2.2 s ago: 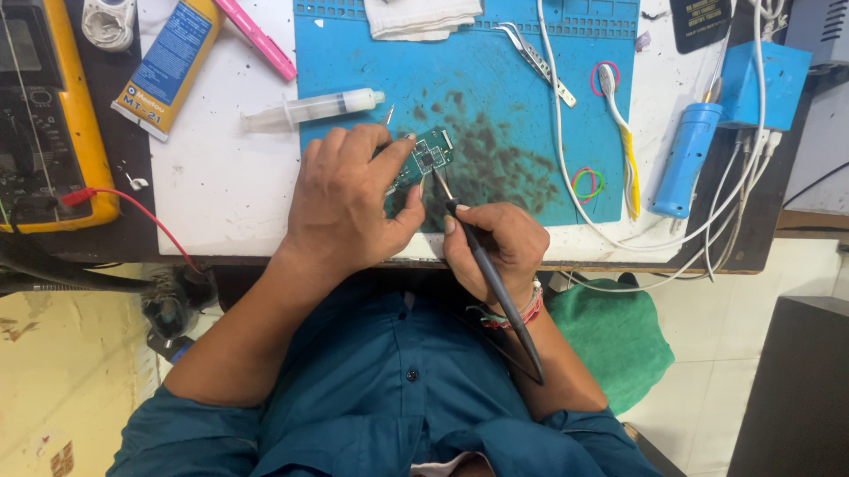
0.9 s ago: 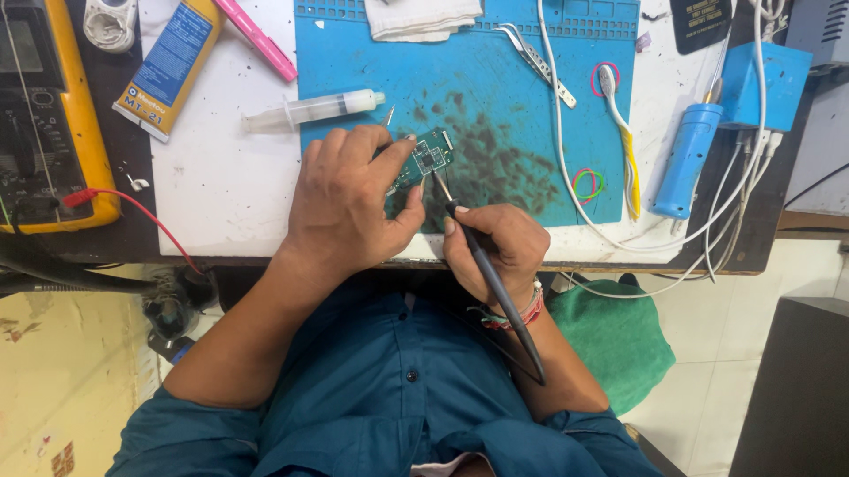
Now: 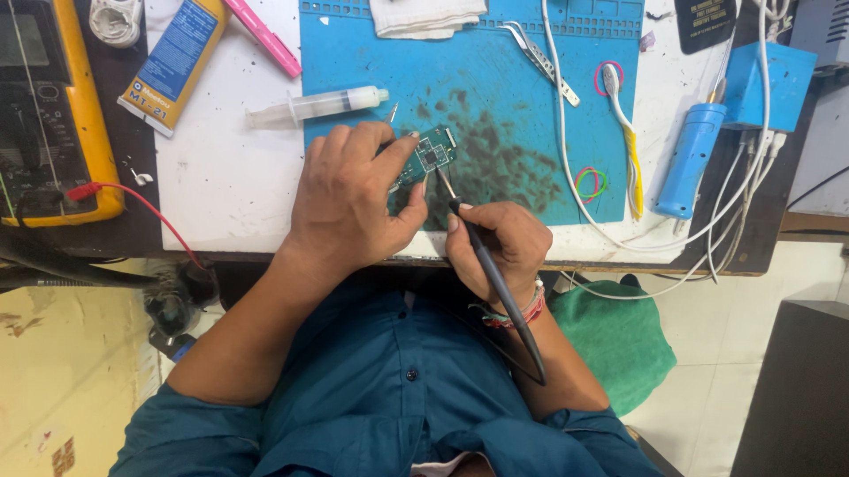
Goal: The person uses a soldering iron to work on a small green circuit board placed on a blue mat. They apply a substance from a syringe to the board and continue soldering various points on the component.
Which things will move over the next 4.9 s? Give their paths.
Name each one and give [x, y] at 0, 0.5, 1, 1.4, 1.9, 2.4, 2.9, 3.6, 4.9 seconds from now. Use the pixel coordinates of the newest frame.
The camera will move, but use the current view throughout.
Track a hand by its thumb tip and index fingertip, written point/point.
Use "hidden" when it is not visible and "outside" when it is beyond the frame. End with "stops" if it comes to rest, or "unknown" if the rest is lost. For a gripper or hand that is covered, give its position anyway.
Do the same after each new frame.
clear plastic syringe: [320, 106] [320, 106] [320, 106] [320, 106] [320, 106] [320, 106] [320, 106] [320, 106] [311, 77]

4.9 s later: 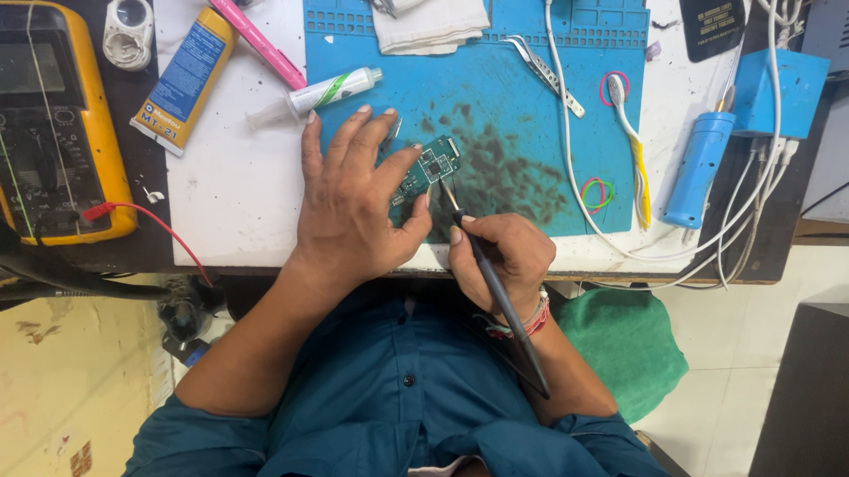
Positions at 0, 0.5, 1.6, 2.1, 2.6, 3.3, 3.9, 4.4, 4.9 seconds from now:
left hand: [425, 203]/[412, 151] [424, 202]/[413, 150] [361, 283]/[366, 269] [398, 270]/[415, 256] [412, 265]/[424, 249] [418, 261]/[424, 248] [390, 321]/[386, 306] [420, 211]/[421, 170] [416, 207]/[419, 166]

